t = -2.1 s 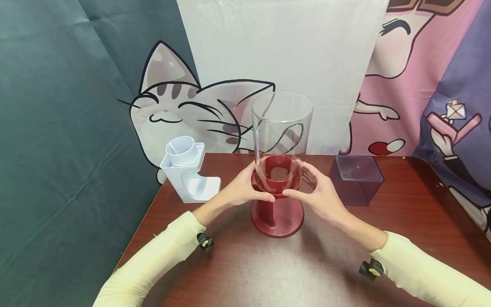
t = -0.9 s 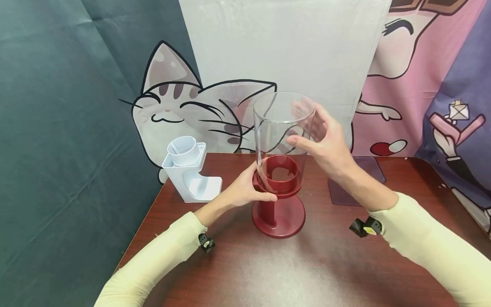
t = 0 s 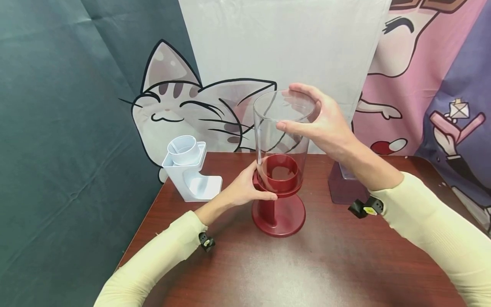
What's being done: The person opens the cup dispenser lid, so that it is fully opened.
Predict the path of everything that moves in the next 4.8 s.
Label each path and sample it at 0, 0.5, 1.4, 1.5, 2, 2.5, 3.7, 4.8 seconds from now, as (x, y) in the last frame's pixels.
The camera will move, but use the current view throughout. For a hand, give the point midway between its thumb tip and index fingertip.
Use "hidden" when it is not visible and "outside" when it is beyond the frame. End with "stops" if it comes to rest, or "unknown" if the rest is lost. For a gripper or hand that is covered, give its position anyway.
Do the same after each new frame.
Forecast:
clear plastic cylindrical lid: (282, 141) (282, 141) (284, 139) (286, 138) (284, 138) (295, 129) (325, 135) (315, 169)
red cup dispenser base: (278, 196) (278, 196) (279, 196) (278, 196) (278, 196) (278, 196) (273, 187) (257, 158)
left hand: (275, 176) (275, 176) (275, 177) (275, 177) (275, 176) (275, 178) (269, 167) (251, 138)
right hand: (284, 104) (283, 105) (287, 102) (288, 100) (287, 103) (301, 89) (342, 94) (320, 141)

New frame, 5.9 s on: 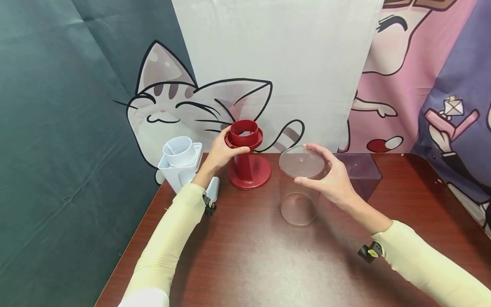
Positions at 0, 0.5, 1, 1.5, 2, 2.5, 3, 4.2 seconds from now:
left hand: (241, 136) (240, 135) (238, 135) (237, 136) (235, 137) (232, 137) (231, 135) (228, 134)
right hand: (302, 164) (302, 164) (305, 163) (309, 163) (312, 164) (316, 166) (319, 168) (323, 170)

